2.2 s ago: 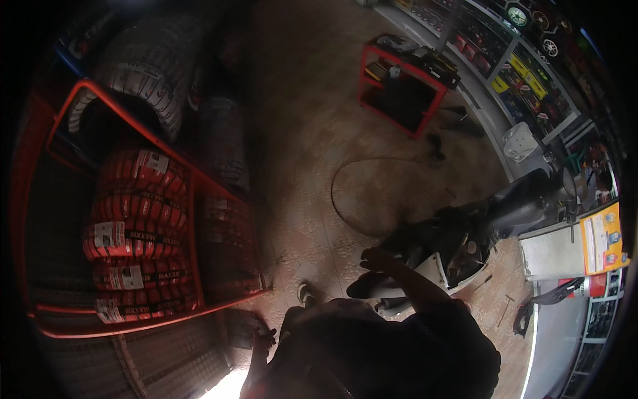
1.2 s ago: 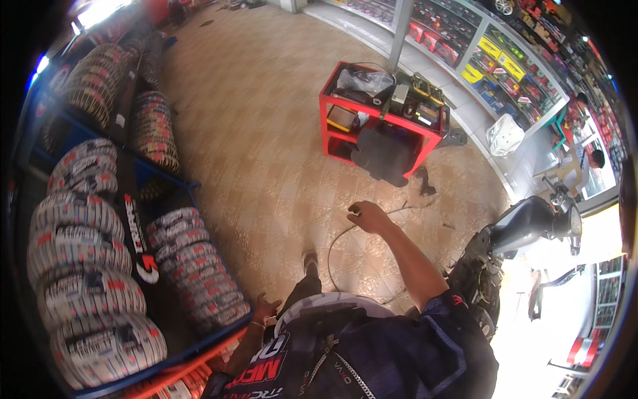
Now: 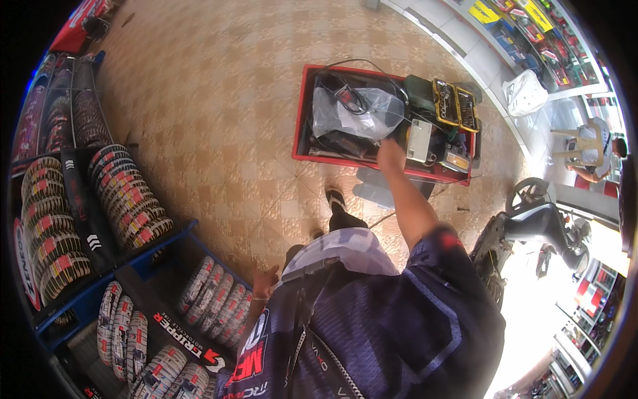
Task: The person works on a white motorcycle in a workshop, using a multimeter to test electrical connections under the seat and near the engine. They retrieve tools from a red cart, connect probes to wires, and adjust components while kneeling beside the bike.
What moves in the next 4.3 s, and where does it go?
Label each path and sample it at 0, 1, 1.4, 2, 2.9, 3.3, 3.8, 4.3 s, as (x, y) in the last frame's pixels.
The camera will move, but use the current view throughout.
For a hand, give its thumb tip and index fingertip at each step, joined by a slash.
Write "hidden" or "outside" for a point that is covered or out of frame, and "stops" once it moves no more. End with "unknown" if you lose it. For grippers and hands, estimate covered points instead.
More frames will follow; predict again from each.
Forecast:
small metal bolt: hidden hidden hidden hidden (395, 384) (406, 397) outside hidden
left hand: (277, 271)/(264, 256) (258, 240)/(247, 230) (256, 253)/(256, 242) (281, 246)/(281, 239) (397, 380)/(396, 378) (407, 395)/(406, 394) (426, 398)/(426, 396) (446, 388)/(448, 381)
right hand: (385, 147)/(383, 145) (381, 145)/(379, 148) (388, 163)/(389, 163) (308, 251)/(308, 246) (396, 389)/(398, 385) outside/(407, 398) outside outside/(437, 398)

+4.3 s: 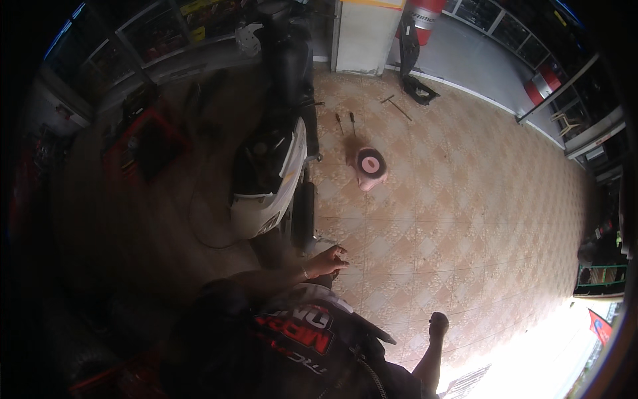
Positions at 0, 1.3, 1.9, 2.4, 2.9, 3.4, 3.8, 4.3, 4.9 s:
small metal bolt: hidden (345, 124) (319, 110) (311, 97) (293, 96) (278, 96) (268, 96) (264, 135) hidden
left hand: (349, 265)/(347, 255) (349, 126)/(350, 130) (320, 113)/(324, 115) (311, 101)/(314, 102) (305, 117)/(297, 124) (309, 114)/(291, 120) (308, 112)/(287, 118) (297, 112)/(277, 120) (280, 127)/(264, 123)
right hand: (435, 314)/(433, 314) (349, 122)/(345, 122) (322, 104)/(319, 105) (311, 91)/(308, 94) (296, 109)/(295, 109) (294, 116)/(289, 116) (269, 96)/(270, 101) (277, 133)/(268, 134) (272, 132)/(263, 135)

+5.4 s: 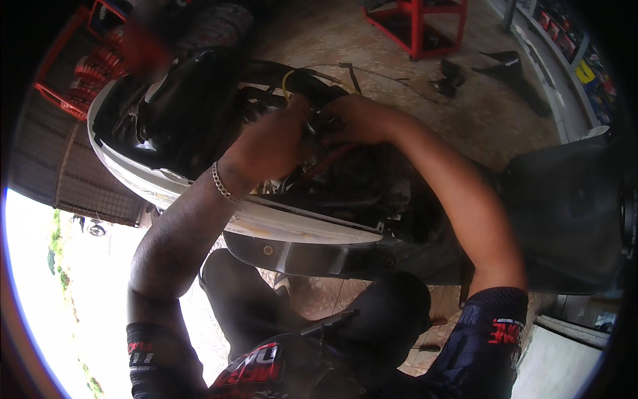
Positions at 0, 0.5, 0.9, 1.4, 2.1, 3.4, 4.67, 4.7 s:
left hand: (306, 151)/(302, 117) (318, 145)/(307, 119) (320, 146)/(316, 124) (318, 149)/(314, 135) (316, 149)/(308, 133) (316, 150)/(310, 121) stops
right hand: (325, 144)/(320, 125) (325, 147)/(317, 128) (327, 121)/(322, 117) (333, 123)/(321, 112) (327, 129)/(320, 121) (328, 129)/(319, 129) (328, 137)/(326, 129) (326, 136)/(323, 128)

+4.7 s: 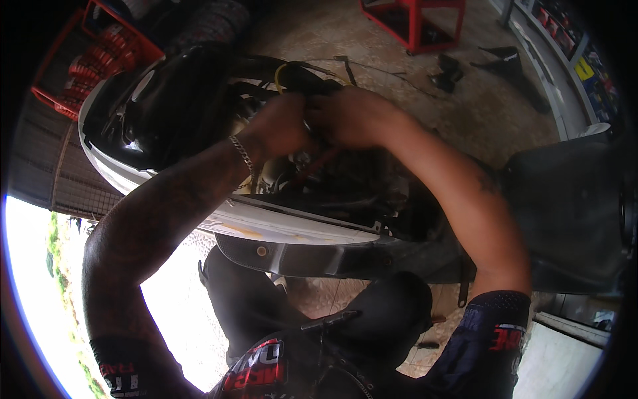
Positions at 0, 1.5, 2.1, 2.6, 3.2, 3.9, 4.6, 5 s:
left hand: (312, 146)/(303, 115) (312, 145)/(303, 123) (311, 144)/(307, 115) (314, 140)/(310, 105) (297, 123)/(292, 123) (295, 131)/(295, 125) (305, 129)/(300, 122) (303, 129)/(306, 90)
right hand: (320, 131)/(317, 123) (454, 223)/(455, 217) (457, 210)/(462, 204) (357, 131)/(358, 117) (309, 139)/(311, 128) (311, 137)/(322, 131) (314, 142)/(329, 134) (322, 138)/(331, 128)

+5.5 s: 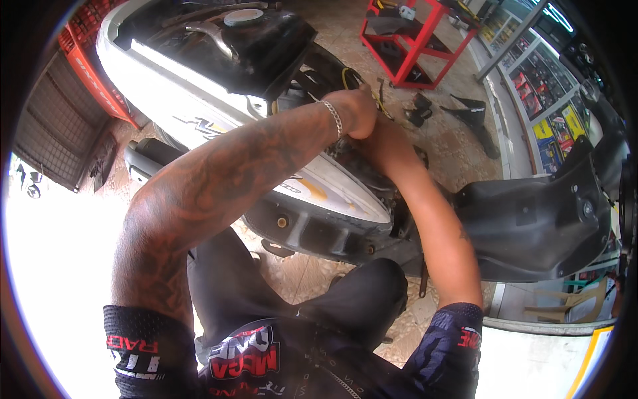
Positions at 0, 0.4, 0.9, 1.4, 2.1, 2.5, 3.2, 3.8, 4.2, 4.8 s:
left hand: (343, 126)/(356, 100) (349, 127)/(349, 99) (351, 126)/(353, 90) (348, 126)/(355, 95) (330, 112)/(347, 94) (327, 107)/(342, 83) (324, 108)/(339, 85) (315, 110)/(321, 107) (333, 125)/(342, 94) (346, 127)/(338, 124)
right hand: (353, 134)/(361, 113) (350, 136)/(353, 121) (354, 138)/(353, 124) (354, 136)/(354, 122) (346, 131)/(345, 129) (323, 112)/(323, 107) (331, 108)/(328, 99) (348, 126)/(345, 125) (357, 130)/(356, 125) (363, 122)/(356, 117)

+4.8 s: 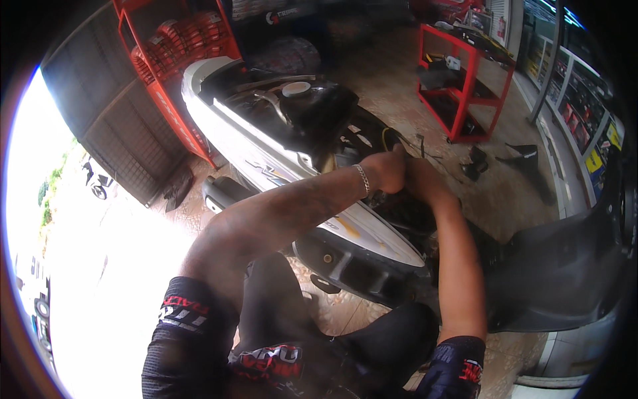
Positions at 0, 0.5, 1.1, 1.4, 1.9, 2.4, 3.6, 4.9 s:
left hand: (390, 180)/(385, 178) (383, 182)/(386, 168) (407, 189)/(404, 139) (395, 187)/(373, 148) (202, 176)/(210, 148) (126, 244)/(128, 239) (159, 149)/(164, 150) (301, 55)/(301, 61)
right hand: (405, 175)/(400, 172) (404, 174)/(403, 171) (424, 135)/(426, 134) (451, 246)/(450, 251) (431, 346)/(443, 336) (173, 92)/(186, 87) (218, 124)/(225, 129) (354, 27)/(360, 32)

